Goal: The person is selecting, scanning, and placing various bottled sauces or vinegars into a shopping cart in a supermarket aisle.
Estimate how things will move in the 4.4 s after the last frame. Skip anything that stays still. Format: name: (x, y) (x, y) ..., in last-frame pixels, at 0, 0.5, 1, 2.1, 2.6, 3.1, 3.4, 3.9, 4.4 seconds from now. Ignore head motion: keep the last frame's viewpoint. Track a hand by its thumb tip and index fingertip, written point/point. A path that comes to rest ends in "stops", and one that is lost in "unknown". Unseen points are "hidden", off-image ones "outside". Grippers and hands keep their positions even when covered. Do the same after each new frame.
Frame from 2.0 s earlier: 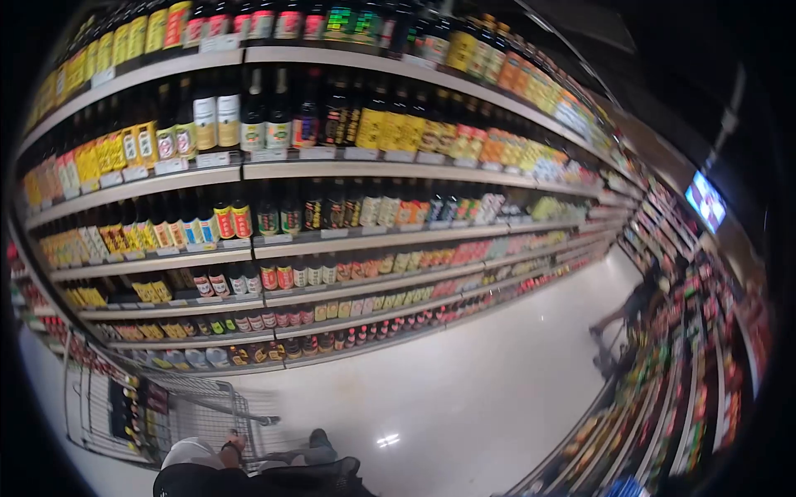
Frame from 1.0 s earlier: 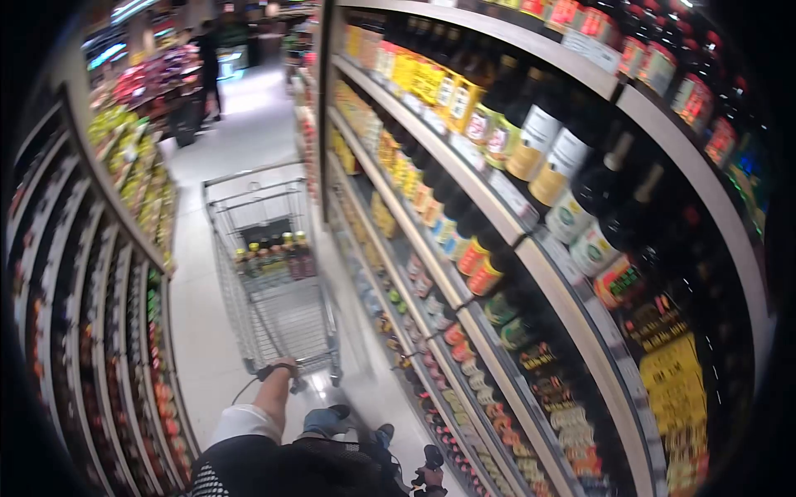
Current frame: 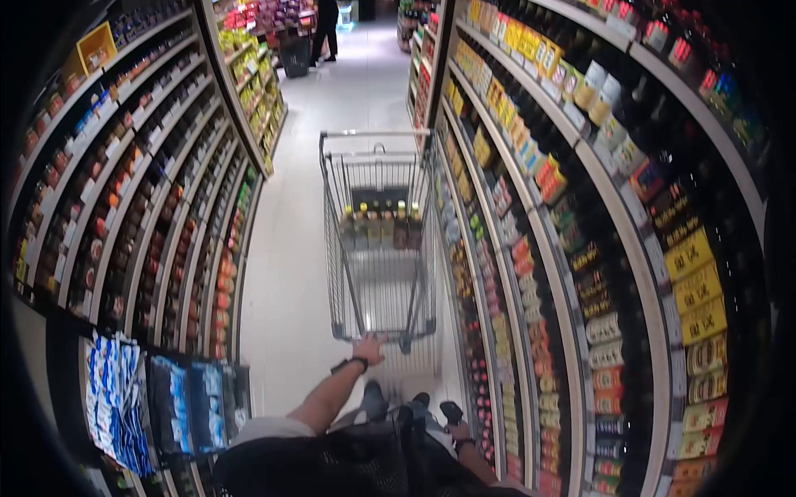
metal wire shopping cart: (379, 242) (404, 323) (432, 393) outside outside outside outside stops
black and orange barcode scanner: (451, 414) (463, 465) outside outside outside outside outside outside outside
clear vinegar bottle with green and white label: (348, 230) (348, 230) (348, 230) (348, 230) (348, 230) (348, 230) (348, 230) (348, 230) (395, 492)
left hand: (381, 352)/(382, 327) (386, 406)/(389, 382) (395, 456)/(401, 435) outside outside outside outside outside/(397, 490) (389, 493)/(392, 485)
right hand: (443, 421)/(449, 416) (453, 471)/(457, 466) outside outside outside outside outside outside outside

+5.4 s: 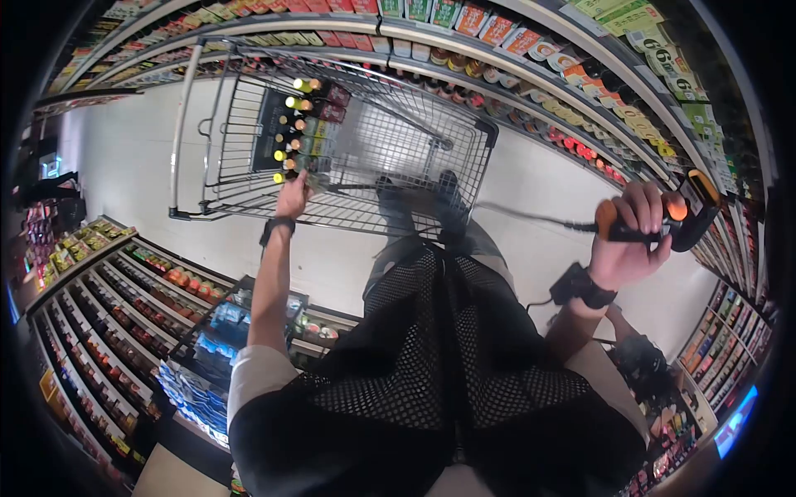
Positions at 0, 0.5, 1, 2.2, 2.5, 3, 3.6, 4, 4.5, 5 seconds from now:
black and orange barcode scanner: (684, 214) (457, 151) (530, 163) (499, 183) (492, 179) (493, 188) (491, 192) (489, 183) (501, 176) (497, 183)
clear vinegar bottle with green and white label: (308, 184) (386, 260) (517, 210) (464, 233) (452, 221) (436, 220) (437, 223) (440, 208) (411, 216) (385, 206)
left hand: (307, 188)/(304, 175) (209, 192)/(240, 184) (283, 124)/(324, 77) (352, 150)/(428, 131) (349, 148)/(425, 133) (364, 149)/(435, 143) (370, 156)/(437, 153) (370, 154)/(421, 147) (374, 157)/(413, 154) (339, 139)/(362, 150)
right hand: (662, 236)/(670, 203) (450, 174)/(439, 160) (488, 228)/(499, 165) (478, 223)/(476, 197) (473, 223)/(471, 199) (473, 227)/(469, 205) (470, 231)/(465, 212) (472, 218)/(468, 202) (479, 206)/(474, 190) (477, 231)/(475, 219)

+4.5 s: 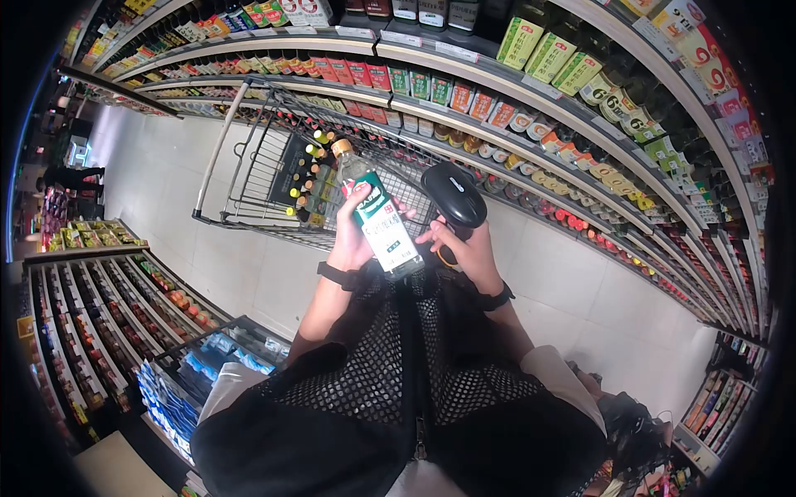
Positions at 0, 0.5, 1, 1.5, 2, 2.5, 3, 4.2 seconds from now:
black and orange barcode scanner: (454, 201) (453, 209) (408, 265) (423, 230) (476, 203) (526, 201) (543, 216) (529, 220)
clear vinegar bottle with green and white label: (377, 214) (364, 209) (341, 199) (353, 198) (400, 191) (459, 61) (486, 30) (491, 27)
left hand: (361, 182)/(390, 185) (340, 168)/(356, 181) (333, 169)/(332, 175) (339, 175)/(352, 170) (390, 184)/(398, 147) (451, 59)/(471, 36) (490, 46)/(485, 17) (473, 43)/(466, 22)
right hand: (436, 223)/(434, 213) (436, 247)/(436, 239) (427, 276)/(412, 251) (422, 262)/(424, 231) (437, 241)/(458, 195) (490, 215)/(506, 207) (510, 222)/(521, 223) (494, 225)/(502, 231)

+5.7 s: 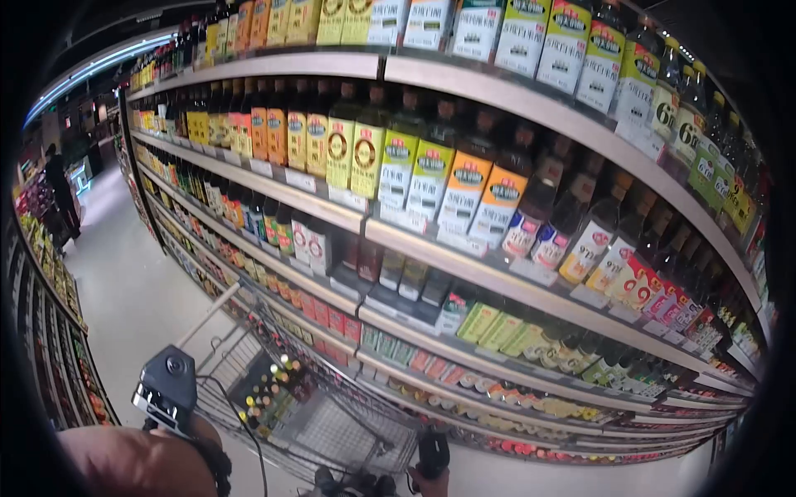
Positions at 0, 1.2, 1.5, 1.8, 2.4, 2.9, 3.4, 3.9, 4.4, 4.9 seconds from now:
black and orange barcode scanner: (433, 452) (420, 448) (425, 448) (413, 448) (427, 449) (430, 444) (433, 469) (419, 441) (392, 443) (448, 457)
clear vinegar bottle with green and white label: hidden hidden hidden hidden hidden hidden (273, 408) (272, 407) (328, 449) (387, 441)
right hand: (409, 460)/(415, 453) (404, 463)/(411, 461) (403, 465)/(410, 461) (404, 464)/(411, 458) (405, 455)/(411, 457) (423, 444)/(428, 441) (417, 465)/(427, 464) (408, 439)/(408, 436) (382, 453)/(381, 440) (416, 482)/(429, 462)

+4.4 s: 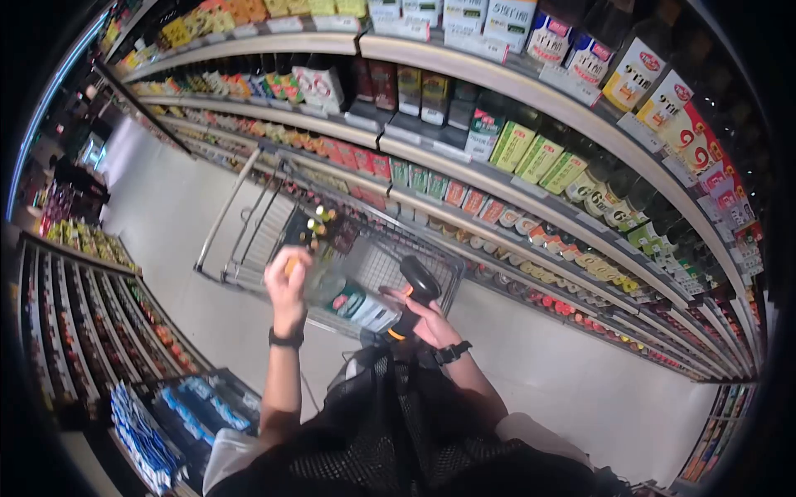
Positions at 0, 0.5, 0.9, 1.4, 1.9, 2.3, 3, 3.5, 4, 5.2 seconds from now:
black and orange barcode scanner: (418, 288) (475, 308) (475, 316) (463, 315) (469, 316) (452, 317) (422, 299) (377, 321) (363, 312) (422, 274)
clear vinegar bottle with green and white label: (345, 297) (404, 279) (400, 284) (402, 291) (409, 293) (399, 290) (380, 271) (337, 242) (339, 238) (369, 217)
left hand: (308, 244)/(311, 245) (391, 297)/(385, 261) (398, 300)/(406, 280) (394, 295)/(410, 287) (382, 288)/(427, 277) (389, 279)/(411, 272) (365, 256)/(382, 249) (329, 227)/(334, 222) (329, 223)/(335, 217) (371, 232)/(373, 204)
right hand: (407, 300)/(407, 285) (439, 338)/(455, 313) (439, 350)/(453, 313) (434, 347)/(439, 324) (435, 356)/(446, 312) (426, 351)/(433, 321) (407, 331)/(412, 309) (385, 340)/(384, 315) (372, 330)/(372, 306) (397, 289)/(406, 284)

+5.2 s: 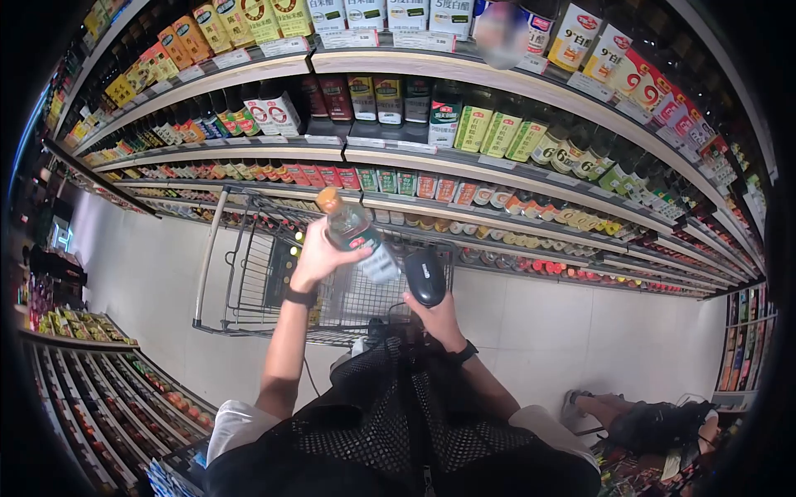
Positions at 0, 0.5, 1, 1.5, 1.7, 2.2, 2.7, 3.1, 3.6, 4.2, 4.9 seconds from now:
black and orange barcode scanner: (424, 277) (472, 282) (487, 289) (488, 288) (487, 287) (493, 290) (438, 313) (428, 322) (433, 325) (432, 325) (377, 285)
clear vinegar bottle with green and white label: (358, 239) (391, 120) (403, 115) (410, 114) (410, 114) (415, 119) stops
clear bottle with tan cap: hidden hidden hidden hidden hidden hidden (304, 290) (304, 290) (311, 290) (313, 286) (286, 279)
left hand: (367, 252)/(362, 225) (401, 136)/(406, 104) (409, 134)/(410, 104) (419, 115)/(397, 100) (419, 114)/(399, 98) (336, 261)/(329, 243) (308, 328)/(305, 328) (304, 295)/(302, 293) (314, 295)/(303, 282) (315, 289)/(309, 283) (290, 277)/(281, 271)
right hand: (406, 298)/(412, 291) (452, 293)/(456, 290) (466, 300)/(471, 292) (467, 299)/(471, 293) (466, 298)/(469, 293) (472, 301)/(477, 292) (436, 326)/(442, 321) (428, 334)/(432, 328) (428, 338)/(433, 331) (426, 336)/(433, 332) (365, 301)/(369, 293)

